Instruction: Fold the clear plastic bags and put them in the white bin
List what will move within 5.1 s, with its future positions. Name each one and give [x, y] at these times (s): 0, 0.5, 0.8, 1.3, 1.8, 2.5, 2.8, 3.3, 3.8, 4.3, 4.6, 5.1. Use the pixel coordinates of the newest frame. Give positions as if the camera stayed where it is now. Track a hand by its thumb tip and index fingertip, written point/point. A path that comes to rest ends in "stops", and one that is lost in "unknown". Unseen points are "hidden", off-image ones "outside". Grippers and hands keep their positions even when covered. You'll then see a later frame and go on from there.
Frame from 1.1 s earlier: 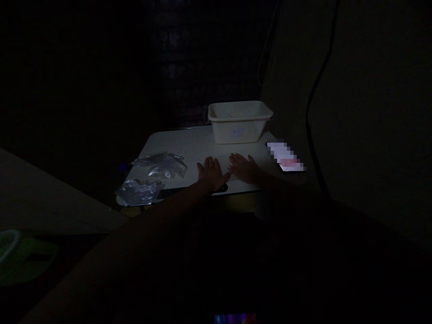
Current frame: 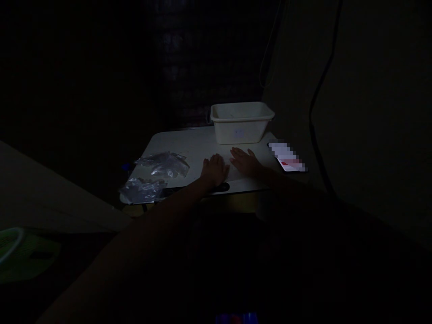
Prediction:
clear plastic bag: [230, 170] [228, 170] [228, 170] [228, 170] [230, 169] [228, 170] [227, 170] [227, 170] [229, 169] [231, 166] [231, 165] [231, 153]

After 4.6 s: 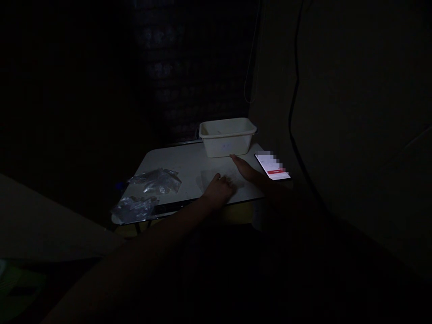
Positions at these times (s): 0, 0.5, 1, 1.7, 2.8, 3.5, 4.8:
clear plastic bag: [222, 178] [220, 167] [217, 174] [217, 169] [226, 183] [222, 186] [220, 185]
left hand: [230, 191]/[228, 194] [202, 160]/[208, 160] [207, 170]/[205, 171] [203, 172]/[205, 168] [216, 184]/[214, 175] [216, 190]/[216, 179] [218, 190]/[214, 178]
right hand: [232, 155]/[227, 155] [240, 151]/[224, 164] [226, 168]/[223, 167] [231, 169]/[225, 165] [237, 167]/[230, 165] unknown

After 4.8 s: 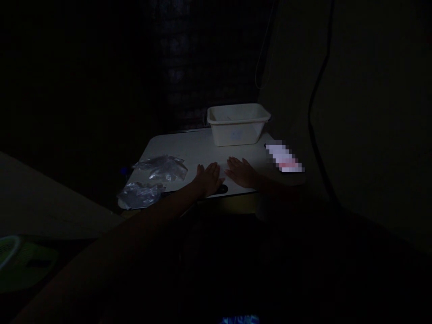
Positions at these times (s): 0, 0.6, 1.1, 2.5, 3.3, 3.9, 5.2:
clear plastic bag: [227, 175] [230, 173] [230, 170] [220, 158] [222, 155] [225, 162] [224, 172]
left hand: [224, 179]/[220, 167] [224, 179]/[220, 167] [212, 158]/[215, 159] [217, 159]/[216, 159] [215, 157]/[214, 158] [211, 159]/[213, 157] [230, 175]/[223, 162]
right hand: [226, 173]/[226, 162] [241, 170]/[240, 161] unknown

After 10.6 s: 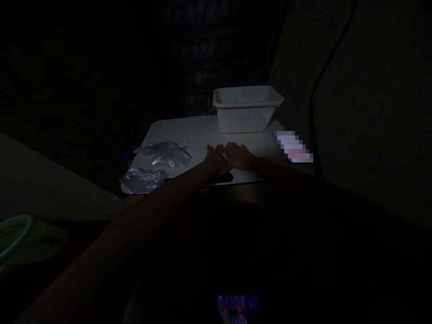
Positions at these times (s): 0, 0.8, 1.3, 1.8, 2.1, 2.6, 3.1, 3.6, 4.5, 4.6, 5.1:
clear plastic bag: hidden [227, 161] [228, 160] [232, 156] [231, 156] [226, 155] [232, 142] [237, 154] [230, 159] stops

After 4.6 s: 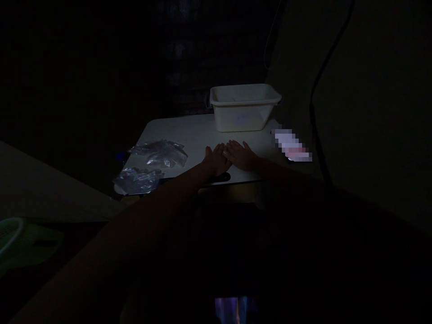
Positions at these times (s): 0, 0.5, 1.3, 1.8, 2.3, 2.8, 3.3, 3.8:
right hand: [225, 156]/[225, 147] [226, 156]/[225, 147] [226, 157]/[225, 148] [225, 156]/[226, 147] [225, 154]/[226, 146] [227, 156]/[224, 150] [233, 153]/[232, 144] [235, 159]/[231, 157]

